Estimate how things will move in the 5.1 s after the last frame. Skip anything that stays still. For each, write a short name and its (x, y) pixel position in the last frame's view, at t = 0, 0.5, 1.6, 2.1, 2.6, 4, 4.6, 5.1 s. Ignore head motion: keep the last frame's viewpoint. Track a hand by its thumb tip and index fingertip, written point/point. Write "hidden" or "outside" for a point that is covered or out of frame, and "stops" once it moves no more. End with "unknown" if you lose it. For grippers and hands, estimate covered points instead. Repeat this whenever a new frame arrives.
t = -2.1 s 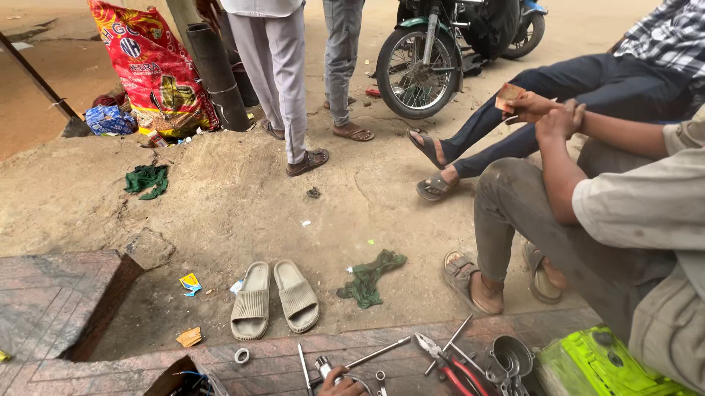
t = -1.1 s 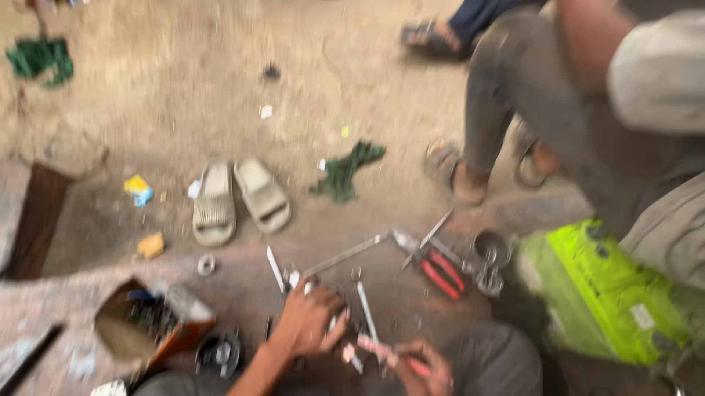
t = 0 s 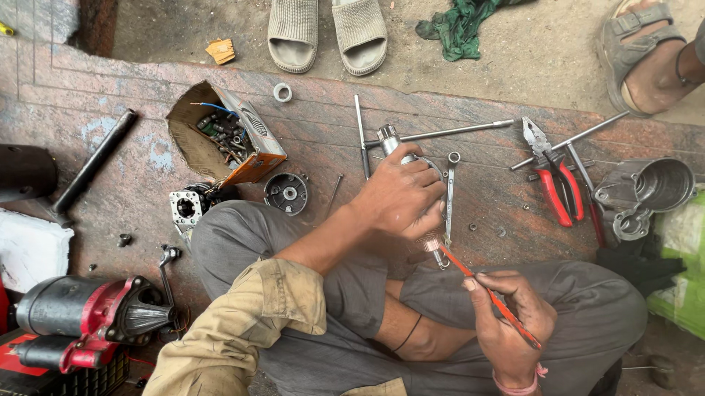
red hacksaw blade: (489, 295) (486, 297) (484, 295) (479, 308) (475, 305) (474, 315) (482, 293) (479, 291)
right hand: (471, 283)/(482, 280) (468, 280)/(478, 278) (474, 281)/(481, 281) (465, 288)/(477, 292) (464, 285)/(477, 292) (460, 281)/(468, 289) (469, 274)/(480, 278) (469, 276)/(479, 278)

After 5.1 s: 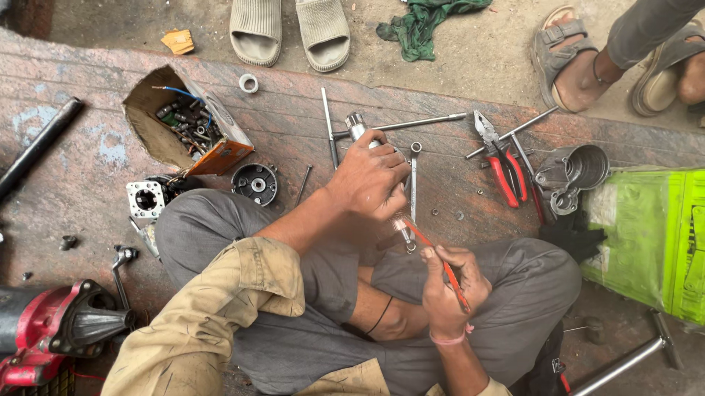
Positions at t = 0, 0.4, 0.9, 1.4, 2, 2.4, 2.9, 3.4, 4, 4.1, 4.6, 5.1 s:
red hacksaw blade: (439, 265) (439, 273) (429, 281) (464, 289) (455, 267) (440, 266) (442, 265) (443, 262) (428, 252) (426, 251) (424, 247) (439, 268)
right hand: (431, 253)/(439, 254) (426, 259)/(439, 260) (420, 268)/(428, 267) (444, 275)/(449, 273) (437, 254)/(446, 254) (432, 250)/(441, 256) (432, 253)/(441, 259) (433, 249)/(441, 256) (425, 232)/(434, 240) (418, 229)/(426, 236) (411, 222)/(401, 223) (426, 248)/(437, 252)

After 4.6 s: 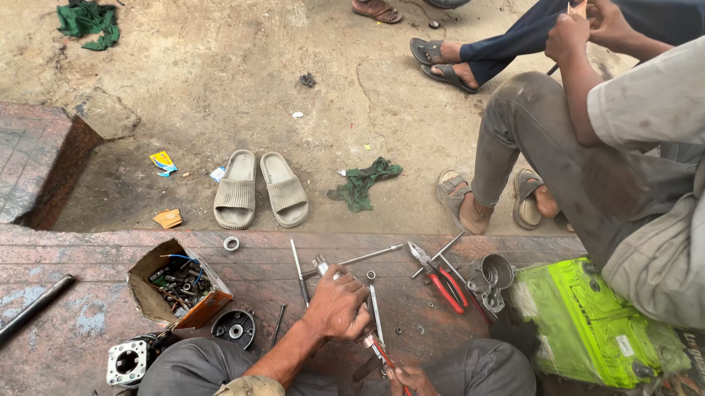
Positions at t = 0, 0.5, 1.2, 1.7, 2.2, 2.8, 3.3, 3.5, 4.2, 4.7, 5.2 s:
red hacksaw blade: (394, 370) (410, 386) (414, 393) (415, 394) (414, 391) (413, 385) (410, 385) (410, 384) (408, 375) stops
right hand: (378, 347)/(370, 350) (395, 368)/(404, 370) (398, 376)/(410, 380) (398, 375)/(409, 378) (397, 375)/(404, 375) (398, 373)/(408, 374) (394, 371)/(403, 370) (396, 371)/(401, 365) stops

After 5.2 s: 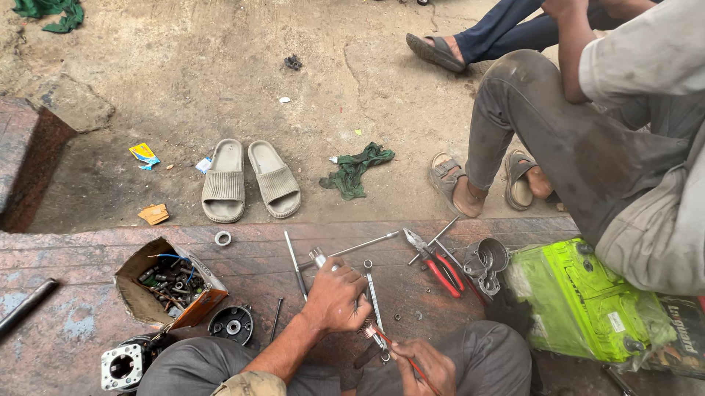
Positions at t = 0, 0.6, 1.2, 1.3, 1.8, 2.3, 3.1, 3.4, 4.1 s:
red hacksaw blade: (410, 360) (411, 359) (402, 362) (396, 357) (395, 355) (397, 364) outside outside (435, 375)
right hand: (396, 353)/(399, 348) (396, 352)/(399, 347) (391, 350)/(392, 346) (388, 346)/(389, 340) (384, 339)/(386, 335) (389, 352)/(391, 348) (401, 385)/(407, 380) outside/(440, 391) (436, 395)/(436, 355)

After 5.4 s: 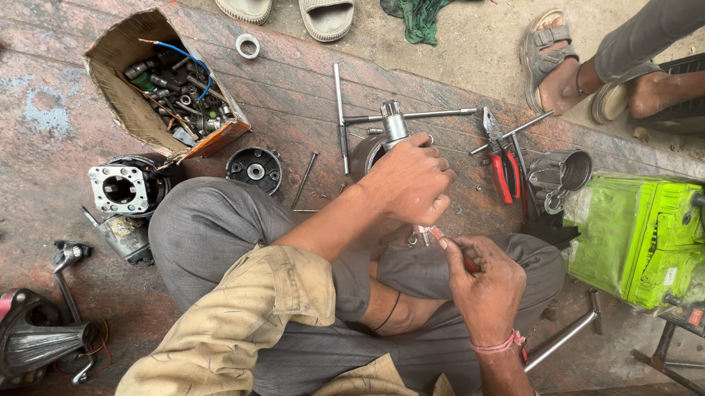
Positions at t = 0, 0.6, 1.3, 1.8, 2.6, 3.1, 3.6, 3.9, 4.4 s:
red hacksaw blade: (454, 249) (448, 247) (455, 256) (444, 249) (436, 246) (471, 265) (464, 267) (439, 246) (471, 265)
right hand: (446, 242)/(457, 242) (442, 243)/(445, 237) (438, 237)/(443, 233) (437, 234)/(439, 228) (435, 238)/(438, 238) (439, 239)/(443, 239) (434, 240)/(443, 240) (434, 234)/(436, 231) (442, 242)/(444, 239)

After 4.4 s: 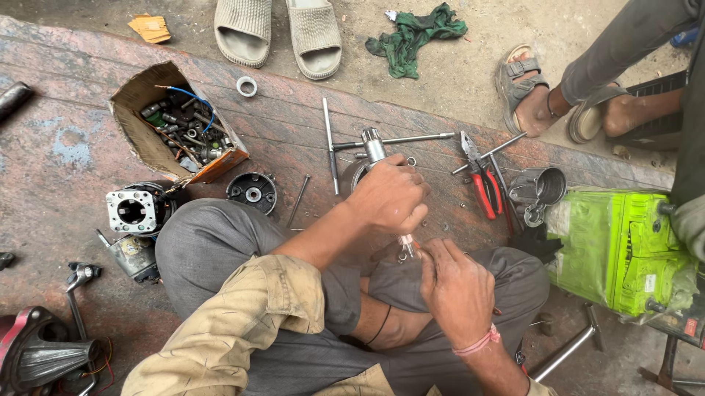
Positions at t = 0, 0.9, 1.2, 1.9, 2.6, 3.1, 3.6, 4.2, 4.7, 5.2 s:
red hacksaw blade: (452, 275) (425, 255) (416, 256) (417, 260) (430, 268) (439, 260) (437, 266) (425, 259) (447, 266) (446, 271)
right hand: (424, 255)/(427, 251) (414, 249)/(419, 246) (411, 246)/(416, 245) (413, 239)/(415, 240) (421, 256)/(422, 249) (431, 253)/(431, 244) (424, 255)/(423, 248) (418, 247)/(418, 241) (423, 250)/(422, 243) (429, 260)/(430, 254)

